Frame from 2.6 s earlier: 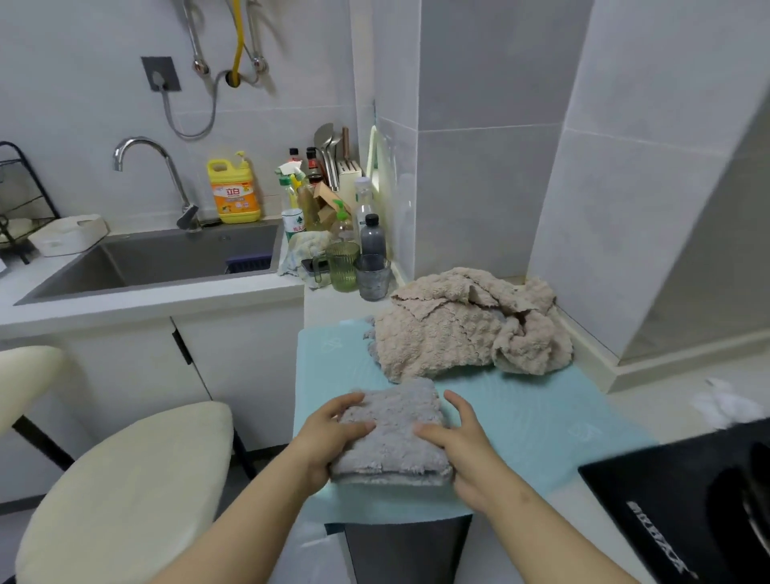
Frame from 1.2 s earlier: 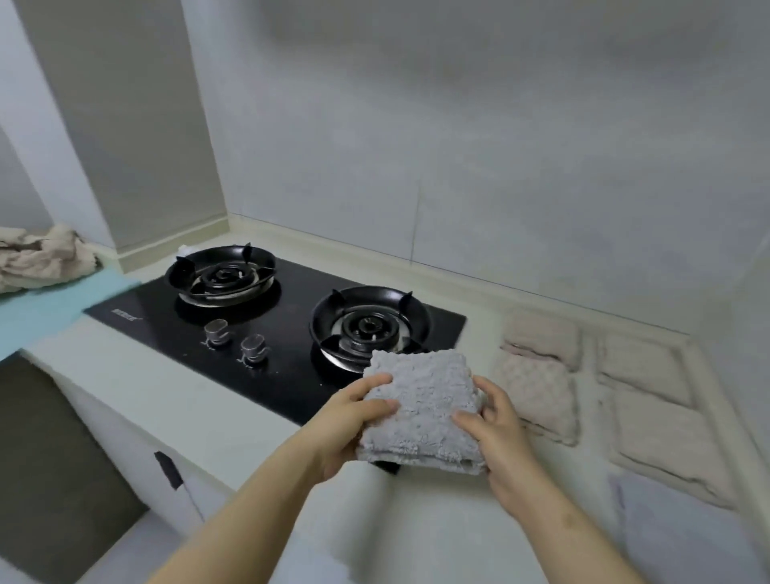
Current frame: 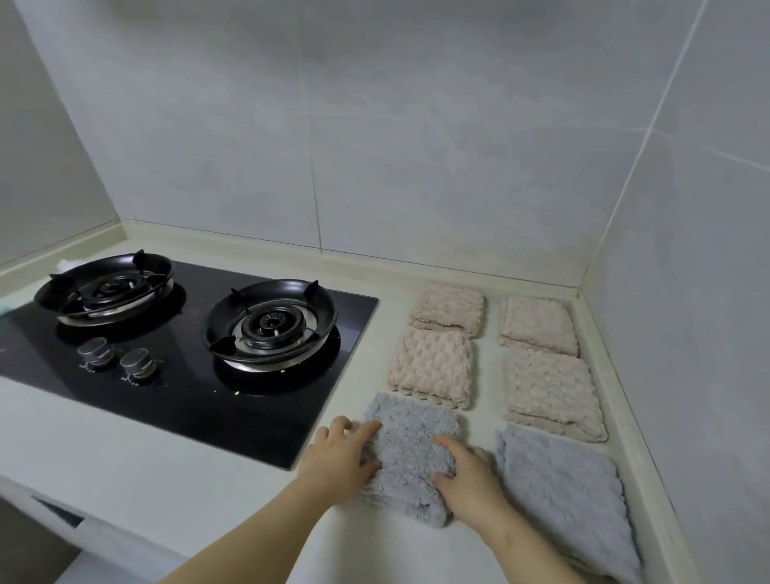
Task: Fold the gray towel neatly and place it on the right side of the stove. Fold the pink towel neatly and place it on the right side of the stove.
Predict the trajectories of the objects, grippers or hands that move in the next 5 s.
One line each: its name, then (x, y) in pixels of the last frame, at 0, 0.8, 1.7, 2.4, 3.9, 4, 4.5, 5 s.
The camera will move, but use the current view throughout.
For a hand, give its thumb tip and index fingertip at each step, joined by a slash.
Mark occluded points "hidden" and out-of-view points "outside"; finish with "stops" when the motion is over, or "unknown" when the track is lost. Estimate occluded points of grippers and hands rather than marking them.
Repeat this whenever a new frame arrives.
gray towel: (409, 456) (355, 422) hidden hidden hidden hidden hidden hidden
left hand: (380, 456)/(378, 413) (131, 416)/(138, 406) outside outside outside outside outside outside
right hand: (436, 468)/(432, 427) (194, 419)/(183, 408) outside outside outside outside outside outside

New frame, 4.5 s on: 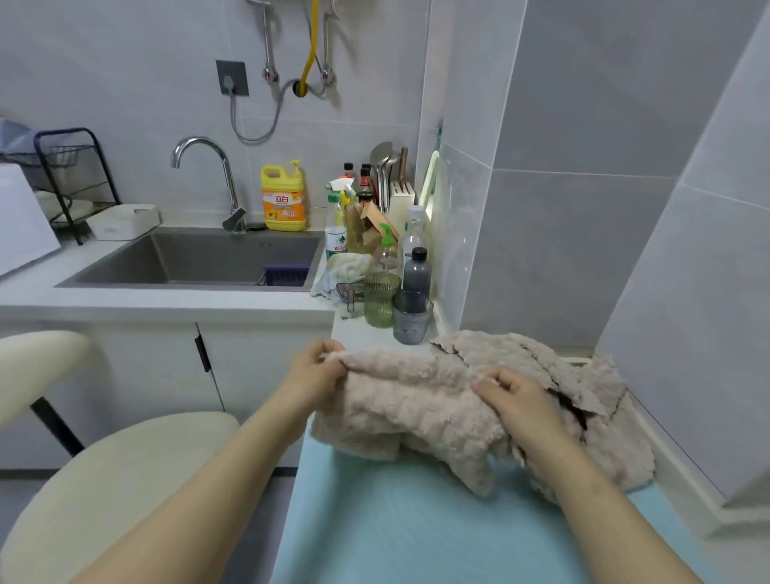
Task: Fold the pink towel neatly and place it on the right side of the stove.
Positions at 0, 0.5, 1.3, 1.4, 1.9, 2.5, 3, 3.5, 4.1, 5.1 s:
pink towel: (415, 407) (415, 516) (415, 510) (419, 509) (423, 521) (422, 510) (428, 521) (426, 522) (431, 551) (418, 523)
left hand: (337, 362)/(344, 355) (375, 490)/(373, 496) (330, 444)/(332, 445) (342, 447)/(337, 421) (359, 488)/(356, 491) (389, 532)/(379, 461) (356, 492)/(349, 504) (359, 477)/(337, 497) (350, 498)/(360, 497) (348, 465)/(326, 472)
right hand: (468, 374)/(463, 385) (463, 514)/(454, 514) (487, 480)/(483, 463) (489, 485)/(495, 454) (475, 484)/(462, 474) (442, 559)/(443, 513) (467, 552)/(474, 494) (501, 568)/(484, 508) (502, 568)/(494, 566) (486, 495)/(493, 495)

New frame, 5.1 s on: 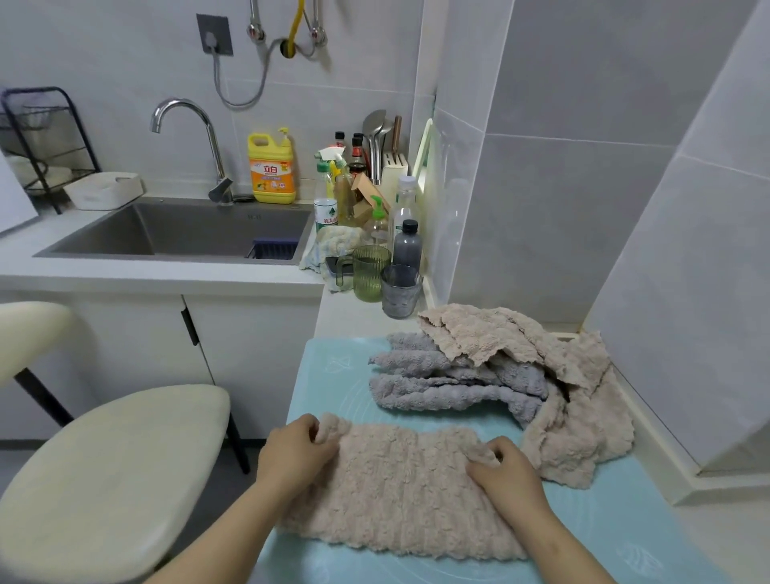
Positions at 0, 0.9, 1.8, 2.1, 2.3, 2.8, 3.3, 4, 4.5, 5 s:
pink towel: (401, 490) (406, 481) (417, 479) (410, 479) (409, 478) (354, 465) (349, 471) (347, 472) (345, 488) outside
left hand: (332, 434)/(309, 441) (321, 422)/(314, 426) (377, 451)/(362, 421) (415, 486)/(402, 434) (411, 490)/(406, 442) (313, 361)/(351, 382) (328, 437)/(325, 433) (347, 459)/(341, 416) (339, 472)/(322, 475) (347, 539)/(347, 524)
right hand: (467, 463)/(474, 463) (478, 452)/(484, 439) (478, 465)/(500, 424) (482, 483)/(492, 426) (483, 478)/(490, 424) (371, 405)/(383, 382) (384, 435)/(383, 429) (357, 463)/(366, 447) (363, 474)/(380, 469) (392, 572)/(393, 546)

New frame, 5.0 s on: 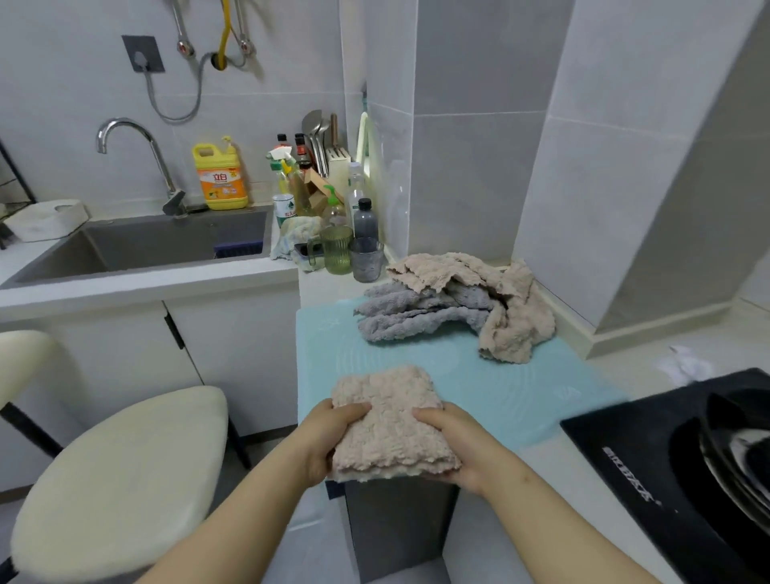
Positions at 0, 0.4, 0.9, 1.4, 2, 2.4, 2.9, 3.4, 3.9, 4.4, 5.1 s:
pink towel: (390, 425) outside hidden hidden hidden hidden hidden hidden hidden hidden hidden
left hand: (371, 404)/(368, 404) outside unknown
right hand: (406, 411)/(403, 405) outside unknown

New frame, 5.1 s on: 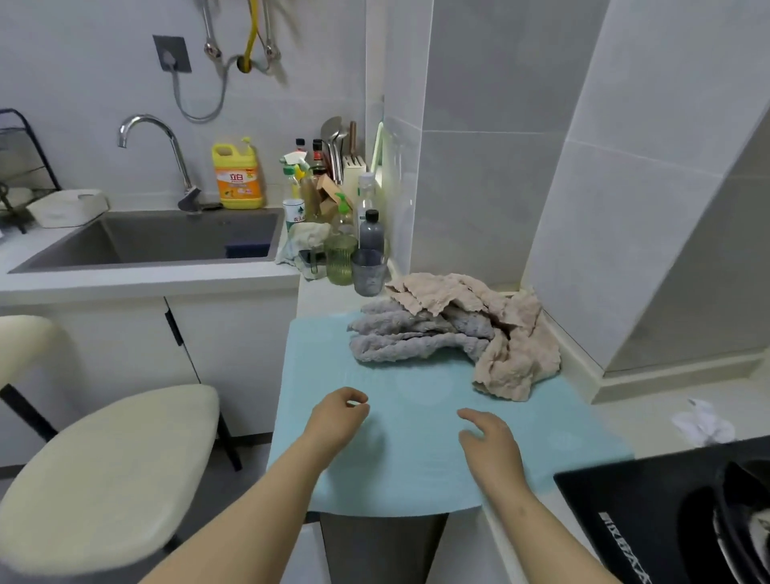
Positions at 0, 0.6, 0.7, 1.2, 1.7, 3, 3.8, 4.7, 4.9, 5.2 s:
pink towel: (519, 354) (519, 354) (521, 344) (482, 326) (381, 321) (375, 422) (374, 432) (363, 422) stops
left hand: (365, 403)/(369, 399) (373, 390)/(365, 397) (372, 393)/(368, 397) (451, 310)/(437, 283) (373, 252)/(379, 254) (313, 386)/(319, 396) (320, 402)/(310, 381) (320, 404)/(316, 380) stops
right hand: (467, 429)/(455, 405) (465, 401)/(480, 367) (470, 383)/(481, 356) (482, 268)/(473, 262) (434, 245)/(450, 241) (412, 396)/(416, 406) (426, 401)/(418, 393) (391, 403)/(394, 374) (389, 400)/(393, 364) (395, 393)/(395, 385)

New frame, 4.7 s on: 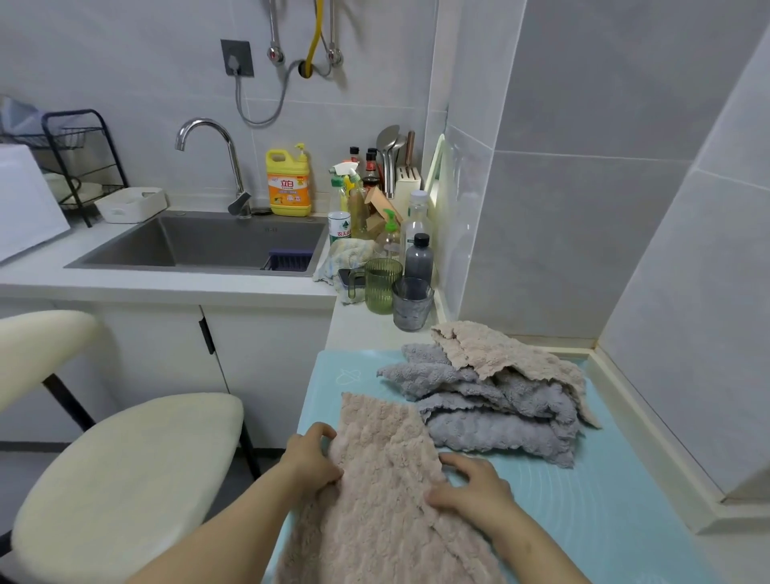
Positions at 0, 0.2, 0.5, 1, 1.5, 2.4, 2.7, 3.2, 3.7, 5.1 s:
pink towel: (385, 500) (384, 500) (384, 505) (402, 506) (415, 487) (410, 522) (408, 518) (412, 518) (412, 507) (418, 490)
left hand: (336, 467)/(336, 436) (337, 467)/(337, 434) (340, 466)/(337, 433) (345, 461)/(335, 424) (340, 412)/(333, 411) (346, 493)/(366, 500) (365, 542)/(371, 513) (360, 523)/(369, 509) (379, 561)/(376, 523) (332, 509)/(344, 498)
right hand: (421, 496)/(429, 448) (418, 490)/(428, 438) (427, 480)/(429, 467) (469, 450)/(461, 439) (511, 434)/(504, 429) (454, 529)/(450, 540) outside/(424, 534) outside outside (491, 556)/(490, 563)

